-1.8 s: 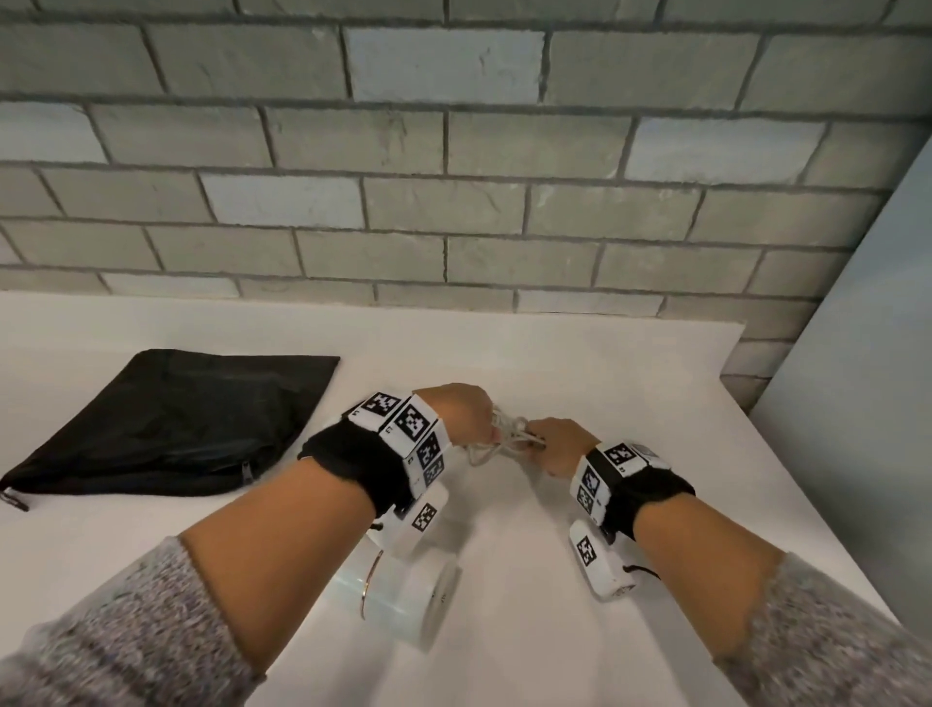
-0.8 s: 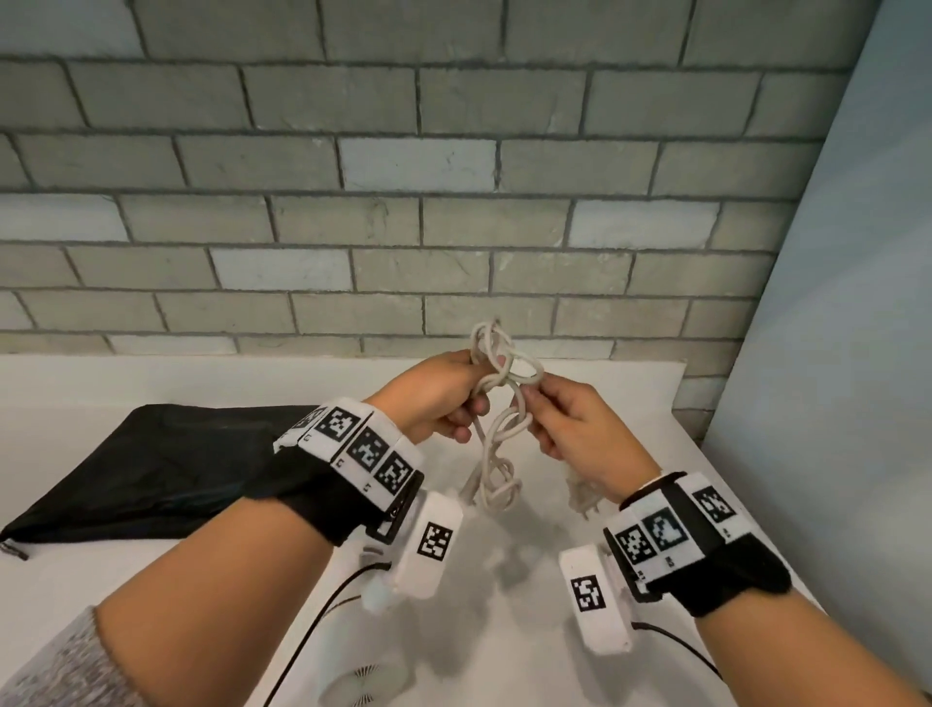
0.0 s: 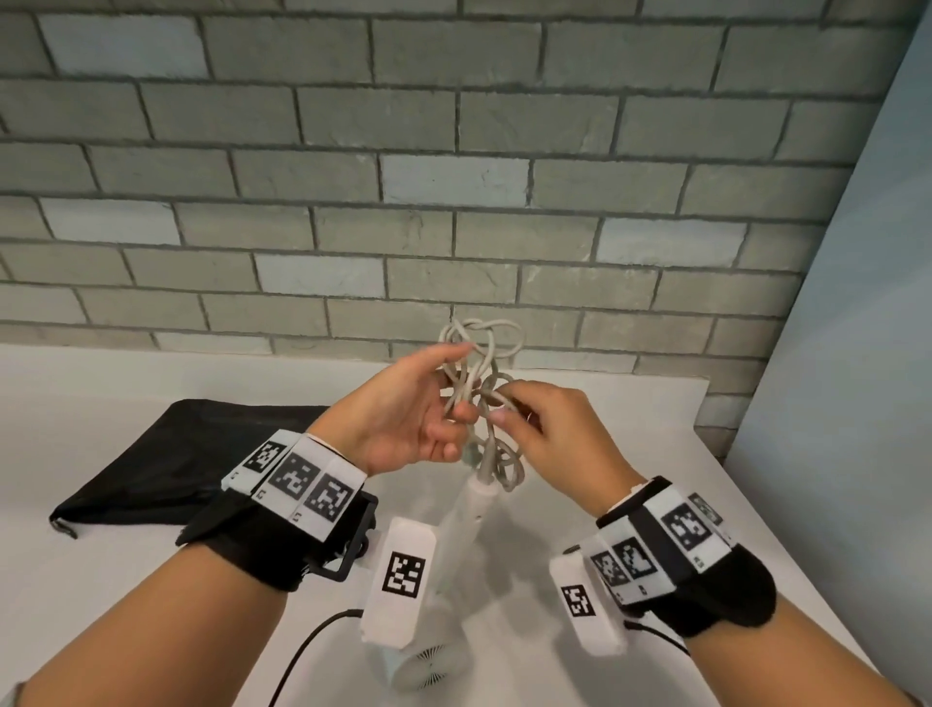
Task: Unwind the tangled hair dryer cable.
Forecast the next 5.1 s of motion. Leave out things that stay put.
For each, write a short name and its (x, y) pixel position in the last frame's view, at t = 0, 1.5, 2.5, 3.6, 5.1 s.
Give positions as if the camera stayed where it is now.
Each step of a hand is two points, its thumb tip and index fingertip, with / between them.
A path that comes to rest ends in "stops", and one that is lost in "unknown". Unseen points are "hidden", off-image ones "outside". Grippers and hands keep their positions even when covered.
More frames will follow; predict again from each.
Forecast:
pale blue hair dryer with grey cable: (463, 532) (417, 565) (434, 537) (457, 521) (485, 549)
left hand: (482, 350)/(490, 383) (458, 419)/(487, 393) (491, 387)/(503, 407) (484, 380)/(484, 392) (496, 455)/(480, 498)
right hand: (492, 405)/(485, 402) (547, 414)/(533, 410) (544, 408)/(539, 410) (548, 435)/(526, 410) (536, 471)/(542, 460)

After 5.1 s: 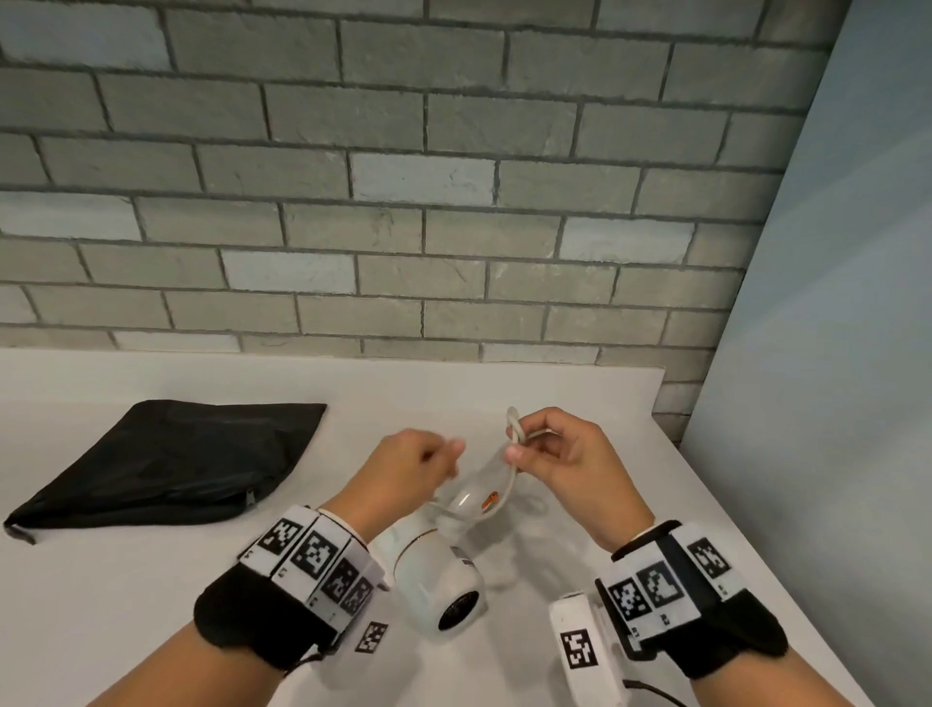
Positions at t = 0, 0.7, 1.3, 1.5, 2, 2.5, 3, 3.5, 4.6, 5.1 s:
pale blue hair dryer with grey cable: (459, 525) (479, 551) (463, 543) (456, 529) (453, 517) (451, 526) (441, 524) (458, 520) (435, 580) (449, 554)
left hand: (467, 438)/(453, 479) (495, 434)/(494, 441) (442, 406)/(449, 419) (414, 396)/(421, 405) (402, 406)/(417, 421) (405, 395)/(413, 402) (392, 385)/(404, 391) (424, 395)/(429, 418) (455, 436)/(431, 456) (437, 398)/(423, 426)
right hand: (505, 451)/(510, 440) (496, 455)/(491, 433) (520, 446)/(493, 441) (559, 435)/(569, 435) (602, 403)/(577, 394) (599, 387)/(582, 401) (614, 392)/(617, 419) (608, 382)/(601, 394) (600, 414)/(590, 416) (464, 562)/(463, 536)

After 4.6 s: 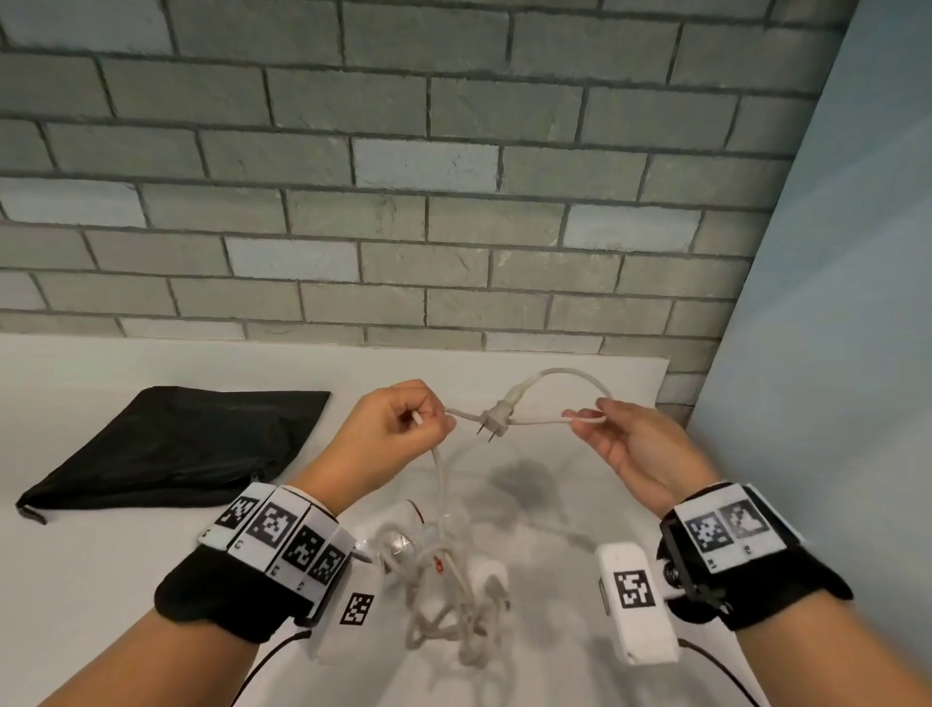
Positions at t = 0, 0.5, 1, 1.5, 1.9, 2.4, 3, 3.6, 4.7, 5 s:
pale blue hair dryer with grey cable: (434, 561) (448, 536) (471, 526) (455, 512) (477, 517) (465, 499) (478, 515) (490, 534) (457, 490) (451, 505)
left hand: (455, 421)/(430, 439) (437, 383)/(424, 411) (475, 491)/(457, 475) (470, 474)/(463, 480) (486, 445)/(471, 461) (453, 407)/(446, 430) (504, 416)/(495, 442) (507, 509)/(507, 517) (473, 418)/(464, 446) (475, 381)/(475, 400)
right hand: (601, 401)/(591, 402) (463, 544)/(462, 519) (490, 490)/(485, 501) (524, 470)/(508, 468) (516, 472)/(509, 465) (591, 440)/(583, 435) (497, 465)/(502, 428) (654, 367)/(647, 355) (613, 420)/(599, 420) (526, 512)/(506, 429)

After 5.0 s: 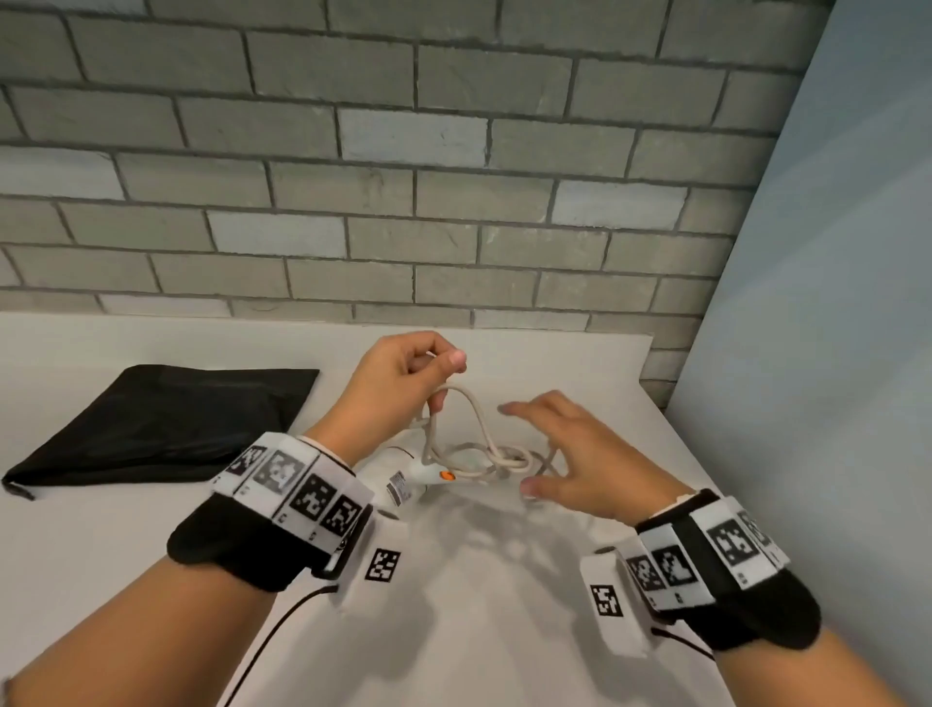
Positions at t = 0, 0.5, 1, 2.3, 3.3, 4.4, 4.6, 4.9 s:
pale blue hair dryer with grey cable: (441, 471) (453, 467) (471, 515) (431, 483) (452, 481) (439, 464) stops
left hand: (464, 352)/(464, 370) (487, 418)/(449, 382) (486, 412)/(502, 424) (433, 403)/(441, 389) (462, 408)/(443, 446) (391, 346)/(395, 370) (343, 349)/(358, 369) (350, 384)/(363, 376)
right hand: (514, 478)/(494, 399) (505, 438)/(502, 451) (532, 427)/(531, 431) (528, 515)/(512, 495) (479, 441)/(485, 457) (524, 442)/(529, 455) (532, 432)/(532, 450) (489, 475)/(517, 453)

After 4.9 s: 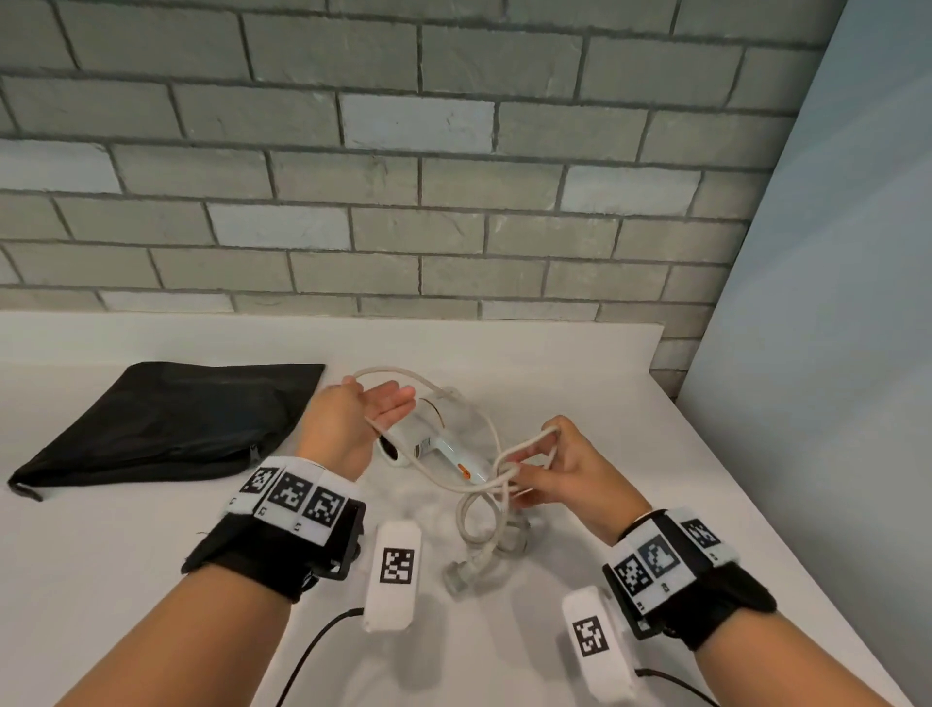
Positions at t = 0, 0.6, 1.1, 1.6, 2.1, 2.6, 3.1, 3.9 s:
pale blue hair dryer with grey cable: (454, 459) (473, 464) (477, 464) (470, 467) (474, 479) (477, 469) (481, 476) (468, 465)
left hand: (360, 379)/(373, 371) (504, 474)/(497, 453) (450, 445)/(448, 452) (451, 503)/(462, 479) (497, 437)/(487, 474) (473, 415)/(463, 451) (491, 438)/(480, 438) (437, 414)/(436, 439)
right hand: (506, 471)/(534, 448) (508, 476)/(527, 441) (558, 414)/(543, 425) (592, 420)/(573, 406) (461, 490)/(478, 460) (498, 483)/(492, 480) (512, 460)/(503, 454) (583, 416)/(582, 422)

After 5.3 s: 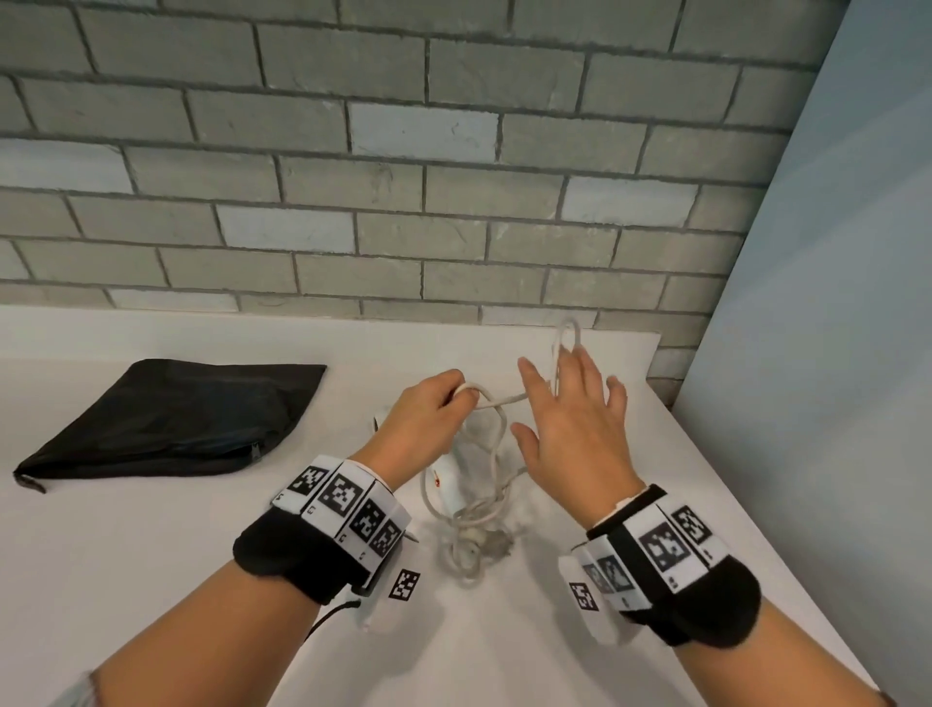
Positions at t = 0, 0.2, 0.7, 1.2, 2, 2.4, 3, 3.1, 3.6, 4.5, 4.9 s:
pale blue hair dryer with grey cable: (451, 478) (452, 479) (446, 466) (429, 470) (440, 441) (442, 450) (456, 459) (447, 458) (465, 480) (473, 475) (464, 471)
left hand: (476, 384)/(461, 409) (477, 386)/(466, 414) (428, 379)/(437, 406) (424, 372)/(435, 397) (494, 466)/(497, 492) (420, 408)/(425, 426) (434, 402)/(442, 420) (385, 388)/(393, 403) (493, 408)/(499, 422) (462, 440)/(438, 359) (428, 364)/(420, 402)
right hand: (515, 417)/(522, 352) (509, 427)/(515, 424) (639, 331)/(623, 336) (606, 395)/(616, 363) (492, 445)/(494, 450) (529, 446)/(534, 451) (538, 421)/(546, 446) (552, 427)/(561, 454) (523, 428)/(523, 444) (540, 424)/(545, 438) (576, 426)/(568, 449)

